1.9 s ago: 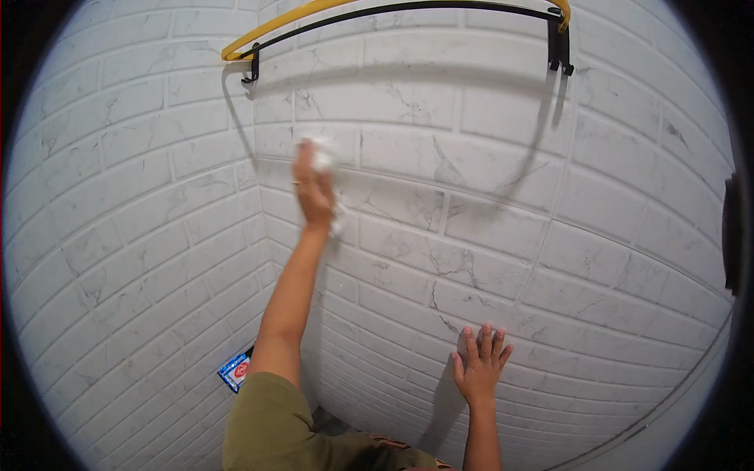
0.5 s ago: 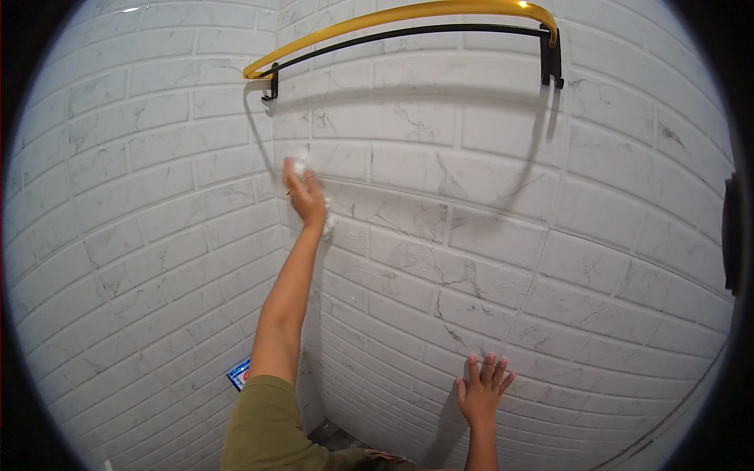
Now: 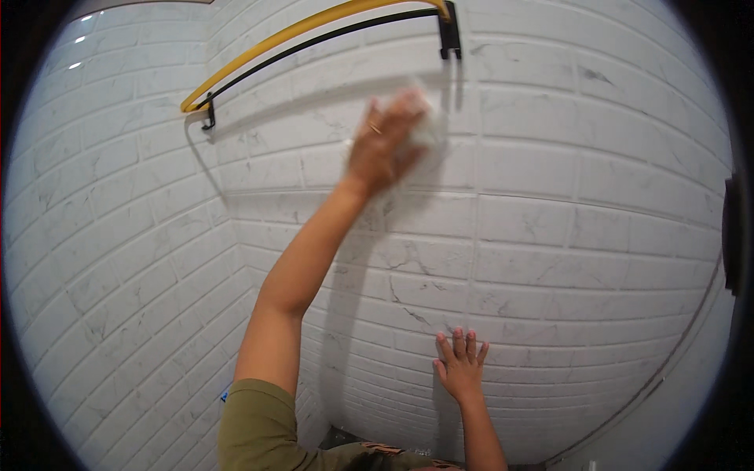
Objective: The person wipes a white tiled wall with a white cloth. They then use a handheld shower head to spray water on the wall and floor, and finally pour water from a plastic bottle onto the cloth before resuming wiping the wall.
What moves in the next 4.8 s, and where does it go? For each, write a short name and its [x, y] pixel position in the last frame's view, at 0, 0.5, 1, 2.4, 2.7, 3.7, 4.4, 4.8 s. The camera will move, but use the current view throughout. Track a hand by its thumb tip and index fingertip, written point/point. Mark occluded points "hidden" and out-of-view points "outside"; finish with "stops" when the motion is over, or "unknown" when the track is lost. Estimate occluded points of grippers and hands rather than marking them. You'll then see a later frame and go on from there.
white cloth: [422, 130] [430, 273] [391, 137] [414, 77] [405, 313] [416, 94] [315, 106] [312, 243]
left hand: [421, 150]/[425, 116] [437, 252]/[467, 246] [332, 159]/[347, 117] [315, 275]/[303, 253] [316, 283]/[305, 261] [317, 284]/[305, 262] [316, 283]/[301, 261] [310, 269]/[292, 241]
right hand: [437, 360]/[439, 335] [452, 329]/[456, 313] [364, 208]/[367, 159] [424, 111]/[405, 81] [415, 320]/[391, 320] [426, 139]/[398, 108] [330, 130]/[304, 111] [313, 273]/[298, 240]

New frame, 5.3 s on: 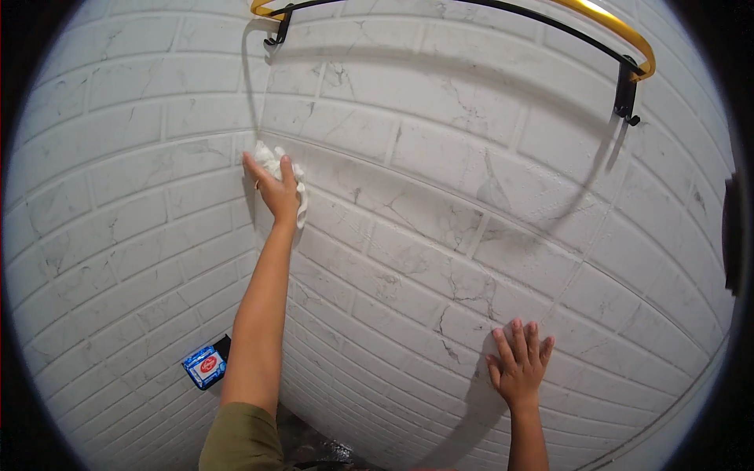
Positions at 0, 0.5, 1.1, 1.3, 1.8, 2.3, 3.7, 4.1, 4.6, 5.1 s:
white cloth: [280, 172] [407, 133] [278, 287] [301, 268] [406, 345] [300, 274] outside outside hidden hidden
left hand: [295, 158]/[254, 150] [408, 140]/[401, 101] [271, 276]/[254, 270] [304, 268]/[282, 257] [405, 357]/[414, 359] [305, 275]/[282, 263] outside outside unknown

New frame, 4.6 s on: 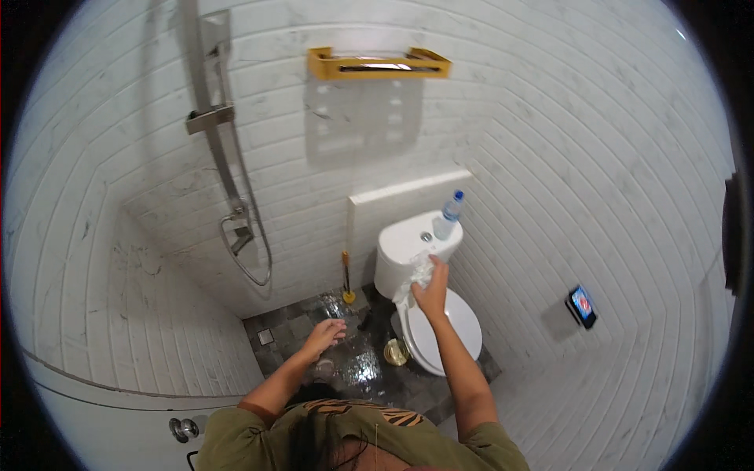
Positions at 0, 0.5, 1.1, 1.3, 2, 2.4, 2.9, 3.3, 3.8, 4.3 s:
white cloth: [416, 277] [410, 248] stops
metal handheld shower head with hose: [218, 49] [218, 49] [218, 49] [219, 47] [240, 44] [294, 166] [325, 201] [332, 208] [335, 222] [331, 235]
left hand: [339, 323]/[343, 322] [273, 303]/[278, 304] [284, 279]/[291, 280] [269, 285]/[276, 286] [265, 284]/[272, 283] [271, 263]/[278, 260] [252, 227]/[255, 220] [247, 235]/[249, 231] [244, 235]/[252, 230] [247, 223]/[259, 233]
right hand: [417, 284]/[432, 259] [402, 276]/[407, 253] [260, 101]/[272, 84] [233, 70]/[241, 68] [260, 61]/[259, 70] [311, 187]/[310, 194] [335, 227]/[334, 231] [341, 233]/[340, 237] [342, 246]/[340, 249] [335, 262]/[334, 263]

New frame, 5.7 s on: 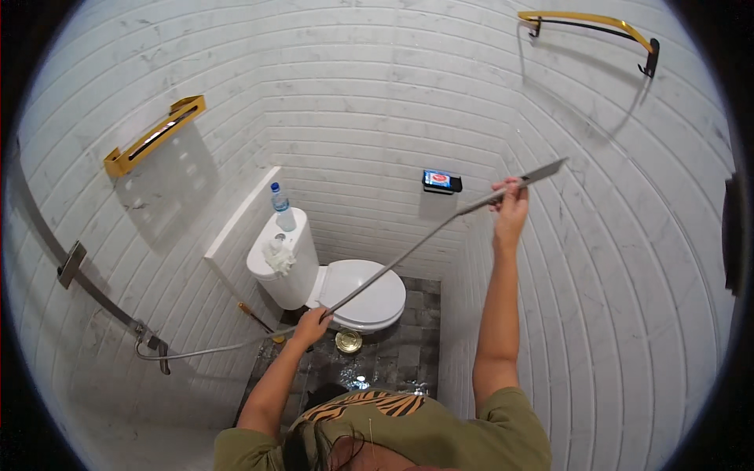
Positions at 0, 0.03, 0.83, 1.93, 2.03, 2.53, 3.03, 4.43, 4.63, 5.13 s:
metal handheld shower head with hose: [533, 177] [545, 184] [590, 292] [592, 300] [582, 306] [530, 332] [532, 319] [554, 225] [542, 253] [556, 345]
left hand: [333, 315]/[329, 313] [336, 320]/[333, 317] [355, 354]/[356, 352] [362, 356]/[369, 350] [362, 357]/[369, 351] [359, 359]/[363, 355] [362, 360]/[366, 357] [372, 348]/[378, 343] [367, 352]/[373, 347] [359, 370]/[366, 365]
right hand: [511, 182]/[502, 179] [524, 192]/[516, 189] [562, 296]/[563, 293] [564, 307]/[569, 302] [554, 315]/[559, 311] [507, 343]/[511, 343] [508, 330]/[513, 331] [527, 243]/[533, 243] [517, 272]/[521, 272] [525, 338]/[529, 339]

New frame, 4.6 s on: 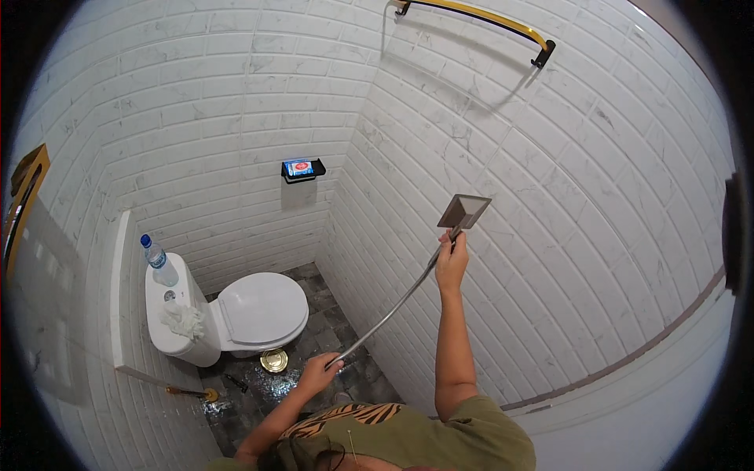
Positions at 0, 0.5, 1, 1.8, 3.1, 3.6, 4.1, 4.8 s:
metal handheld shower head with hose: [462, 214] [513, 277] [572, 325] [541, 373] [540, 439] [519, 410] [530, 405] [462, 353]
left hand: [342, 364]/[340, 357] [348, 384]/[347, 375] [371, 390]/[370, 381] [375, 420]/[374, 411] [377, 423]/[380, 417] [379, 422]/[381, 416] [379, 421]/[380, 414] [352, 409]/[353, 404]
right hand: [446, 237]/[447, 235] [489, 283]/[488, 282] [546, 320]/[547, 313] [523, 382]/[523, 381] [521, 441]/[520, 440] [503, 422]/[502, 423] [509, 405]/[510, 402] [451, 371]/[453, 372]

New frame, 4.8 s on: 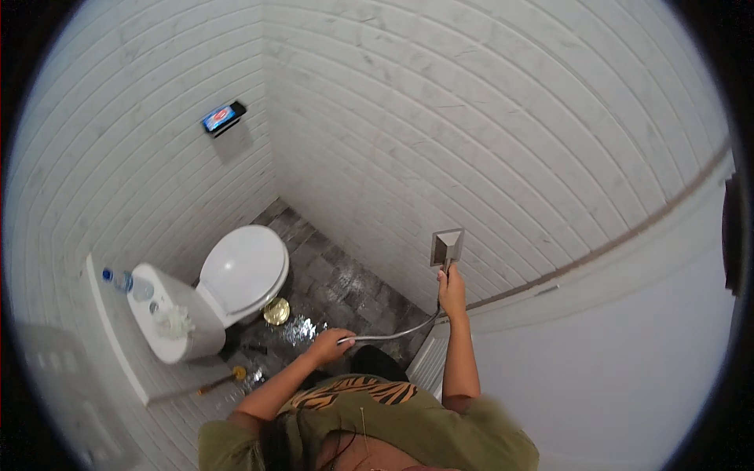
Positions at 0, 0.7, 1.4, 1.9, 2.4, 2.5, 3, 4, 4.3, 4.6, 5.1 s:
metal handheld shower head with hose: [447, 250] [288, 345] [232, 424] [223, 397] [227, 397] [225, 396] [217, 396] hidden hidden hidden hidden
left hand: [353, 343]/[353, 336] [322, 392]/[314, 389] outside outside outside outside outside outside outside outside/[249, 463] [246, 456]/[249, 448]
right hand: [441, 272]/[444, 273] [312, 339]/[309, 333] [250, 411]/[244, 404] [241, 387]/[237, 382] [242, 384]/[236, 380] [242, 384]/[236, 380] [233, 383]/[228, 378] unknown

